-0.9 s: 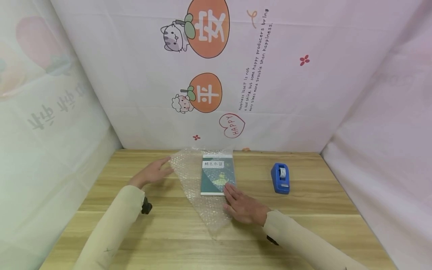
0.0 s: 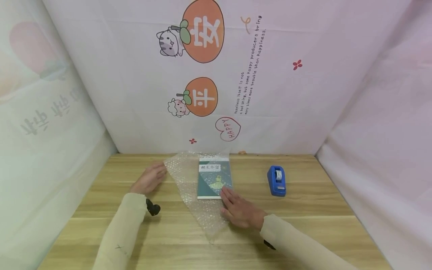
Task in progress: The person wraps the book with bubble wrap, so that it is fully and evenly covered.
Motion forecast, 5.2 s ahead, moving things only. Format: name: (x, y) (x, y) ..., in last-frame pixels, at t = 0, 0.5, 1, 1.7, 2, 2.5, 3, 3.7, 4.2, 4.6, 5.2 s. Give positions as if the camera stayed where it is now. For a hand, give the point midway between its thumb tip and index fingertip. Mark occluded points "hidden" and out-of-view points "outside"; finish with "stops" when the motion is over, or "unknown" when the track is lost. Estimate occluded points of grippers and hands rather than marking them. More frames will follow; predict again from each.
clear bubble wrap sheet: (205, 188) (206, 188) (207, 188) (211, 188) (212, 188) stops
left hand: (171, 165) (179, 168) (186, 170) (195, 164) (201, 164) (208, 165) (213, 168) (213, 174) (215, 180) stops

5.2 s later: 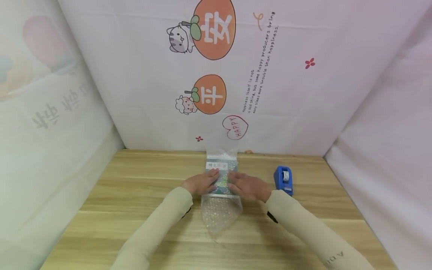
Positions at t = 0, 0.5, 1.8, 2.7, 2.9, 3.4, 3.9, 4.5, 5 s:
clear bubble wrap sheet: (221, 185) (222, 186) (221, 186) (222, 186) (221, 186) (222, 186) (222, 182) (222, 175) (222, 174)
left hand: (222, 180) (222, 181) (219, 181) (214, 214) (215, 217) (220, 218) (222, 212) (219, 188) (222, 174)
right hand: (233, 180) (230, 172) (235, 172) stops

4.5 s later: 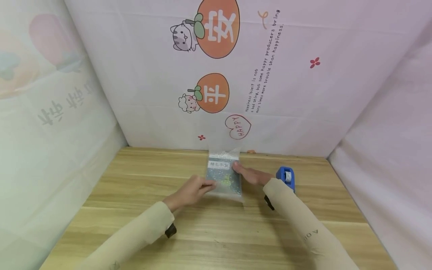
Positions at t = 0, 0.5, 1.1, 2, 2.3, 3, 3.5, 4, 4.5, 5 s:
left hand: (221, 188) (223, 174) (224, 174) (225, 175) (222, 170) (224, 198) (225, 197) stops
right hand: (238, 163) (238, 164) (239, 164) (235, 176) (235, 177) unknown

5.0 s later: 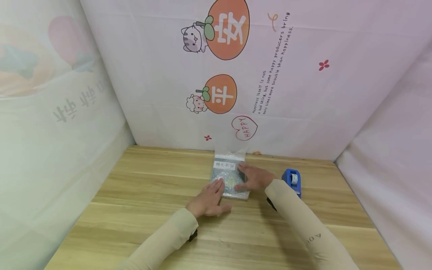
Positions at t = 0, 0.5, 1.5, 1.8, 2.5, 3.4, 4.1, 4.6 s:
right hand: (240, 175) (243, 167) (251, 148) (253, 148) (251, 149) (242, 142) (231, 144) (231, 158)

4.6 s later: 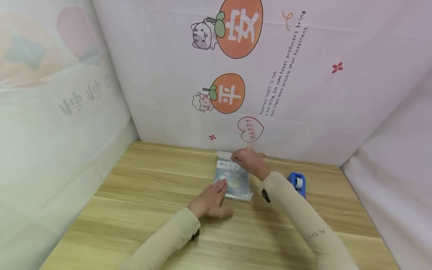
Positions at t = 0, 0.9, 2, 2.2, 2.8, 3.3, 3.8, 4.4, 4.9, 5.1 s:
right hand: (236, 160) (237, 176) (236, 183) (234, 183) (234, 188) (238, 189) (239, 189) (240, 189) (245, 195) (253, 193)

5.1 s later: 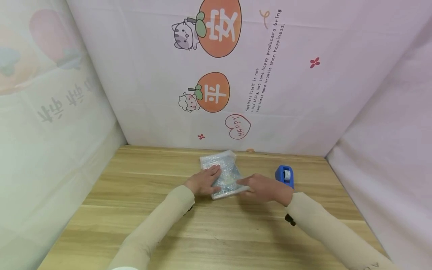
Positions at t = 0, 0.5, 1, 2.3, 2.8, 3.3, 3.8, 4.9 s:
right hand: (243, 188) (278, 181) (298, 184) (293, 188) stops

